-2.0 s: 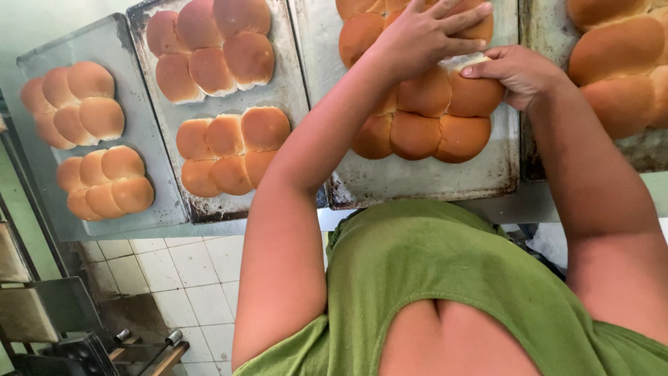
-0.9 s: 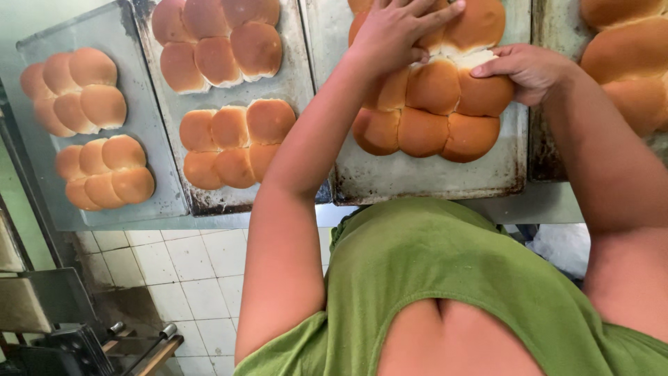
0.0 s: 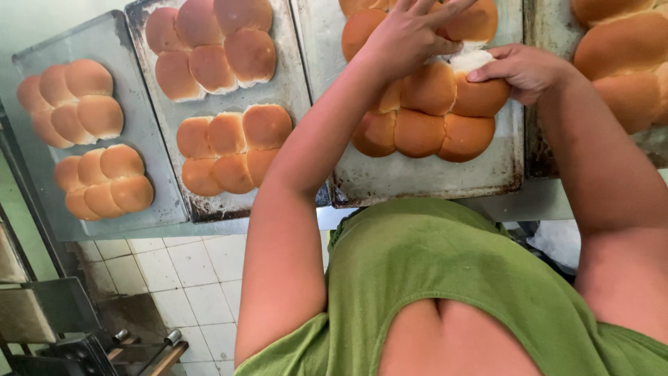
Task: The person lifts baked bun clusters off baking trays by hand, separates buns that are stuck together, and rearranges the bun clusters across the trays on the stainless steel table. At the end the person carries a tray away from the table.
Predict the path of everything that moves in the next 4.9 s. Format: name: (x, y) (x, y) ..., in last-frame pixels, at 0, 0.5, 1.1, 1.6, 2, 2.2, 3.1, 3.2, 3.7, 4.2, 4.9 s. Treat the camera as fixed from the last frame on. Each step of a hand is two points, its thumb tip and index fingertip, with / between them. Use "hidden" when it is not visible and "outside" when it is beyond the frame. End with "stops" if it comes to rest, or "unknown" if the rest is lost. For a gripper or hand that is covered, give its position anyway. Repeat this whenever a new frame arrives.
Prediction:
left hand: (440, 54)/(456, 49) (421, 48)/(439, 35) (419, 41)/(452, 4) (421, 40)/(452, 5) (423, 33)/(455, 1) unknown
right hand: (473, 74)/(462, 68) (487, 58)/(496, 49) (418, 81)/(423, 70) (408, 92)/(417, 68) (409, 96)/(417, 74) (410, 97)/(416, 76) (411, 65)/(401, 62) (411, 66)/(401, 64) (408, 70)/(399, 64) (406, 74)/(393, 63) (407, 77)/(391, 69)

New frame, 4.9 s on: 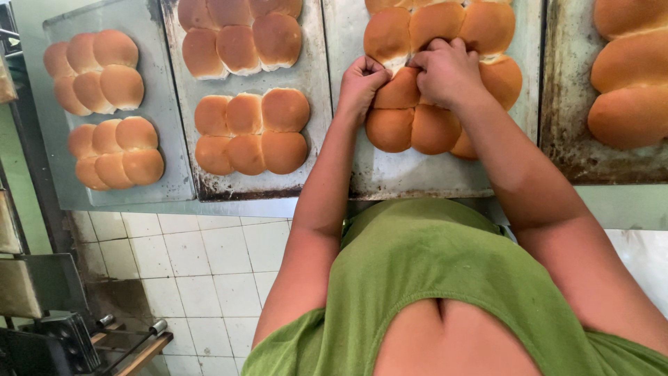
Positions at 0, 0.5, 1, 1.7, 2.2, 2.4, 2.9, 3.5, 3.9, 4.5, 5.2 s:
left hand: (391, 69)/(383, 69) (389, 73)/(386, 73) (390, 73)/(392, 73) (391, 71)/(390, 67) (393, 69)/(392, 59) (392, 70)/(391, 60) (392, 74)/(395, 67) (395, 63)/(395, 61) (398, 59)/(394, 60) (378, 60)/(375, 58) outside
right hand: (425, 76)/(411, 67) (426, 76)/(409, 68) (426, 79)/(407, 67) (425, 82)/(405, 66) (427, 81)/(405, 66) (427, 81)/(402, 66) (423, 80)/(405, 67) (425, 80)/(413, 69) (426, 84)/(403, 65) (446, 62)/(431, 47) outside

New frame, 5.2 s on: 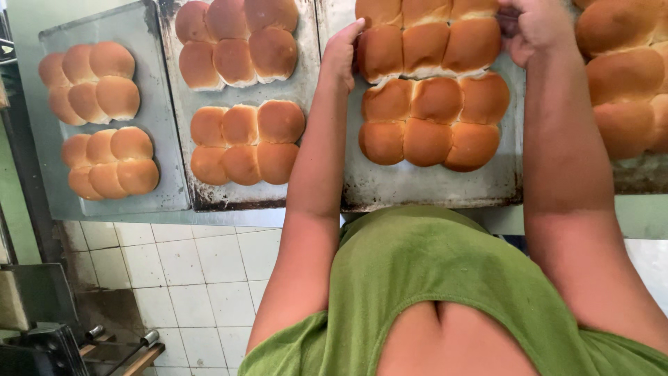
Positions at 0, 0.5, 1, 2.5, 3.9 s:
six-bun cluster: (428, 27) (431, 22) (429, 8) stops
left hand: (363, 9)/(374, 16) (365, 0)/outside (346, 12)/(350, 8) (370, 110)/(348, 80) (537, 116)/(536, 89)

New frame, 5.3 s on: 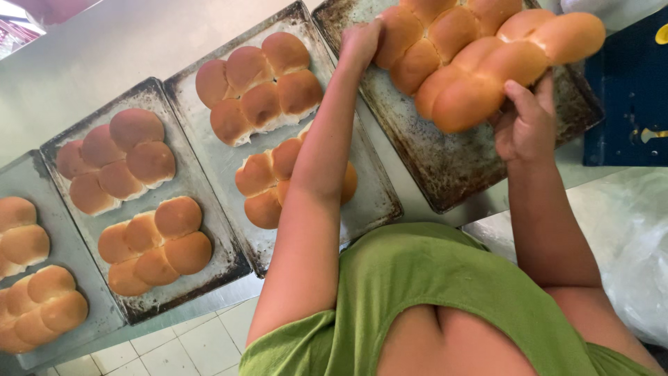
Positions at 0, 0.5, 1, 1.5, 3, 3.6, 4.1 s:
twelve-bun cluster: (475, 47) (449, 32) (463, 58) (467, 52) (472, 66) (493, 86) (472, 69)
left hand: (385, 7)/(383, 22) (383, 14)/(383, 13) (384, 68)/(368, 54) (418, 86)/(419, 82) (379, 13)/(419, 6) (458, 74)/(478, 65) (417, 29)/(411, 8)
right hand: (513, 85)/(535, 47) (506, 48)/(514, 1) (550, 117)/(596, 89) outside outside (574, 2)/outside outside

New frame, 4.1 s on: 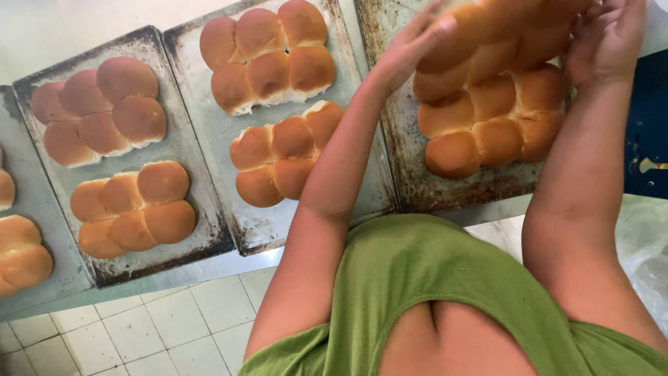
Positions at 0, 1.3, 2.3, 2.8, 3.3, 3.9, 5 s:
twelve-bun cluster: (495, 75) (480, 83) (478, 84) (474, 82) (479, 81) stops
left hand: (447, 22)/outside (509, 77)/(570, 45) (524, 61)/(543, 63) (522, 59)/(543, 61) (527, 54)/(547, 57) (523, 60)/(551, 47) (487, 65)/(519, 24)
right hand: outside (530, 60)/(533, 60) (531, 80)/(536, 77) (528, 90)/(541, 85) (534, 93)/(546, 90) (535, 90)/(546, 87) (465, 95)/(501, 79)

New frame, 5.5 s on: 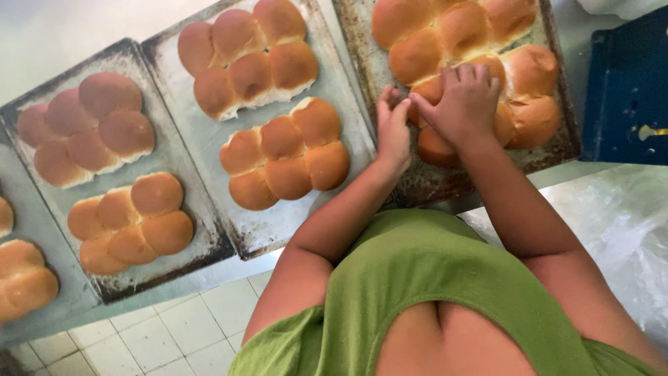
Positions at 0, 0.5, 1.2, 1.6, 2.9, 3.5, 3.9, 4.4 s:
twelve-bun cluster: (469, 63) (475, 58) (472, 58) (472, 59) (475, 57) (477, 55) (483, 52) (485, 49)
left hand: (404, 96)/(391, 81) (424, 69)/(431, 73) (426, 63)/(427, 62) (421, 65)/(420, 64) (419, 76)/(416, 62) (447, 66)/(452, 59) (457, 59)/(475, 52) (463, 51)/(489, 53)
right hand: (415, 97)/(446, 74) (421, 93)/(456, 68) (431, 96)/(461, 70) (437, 101)/(467, 72) (432, 106)/(463, 73) (499, 69)/(505, 44) (481, 59)/(509, 37) (478, 65)/(505, 42)

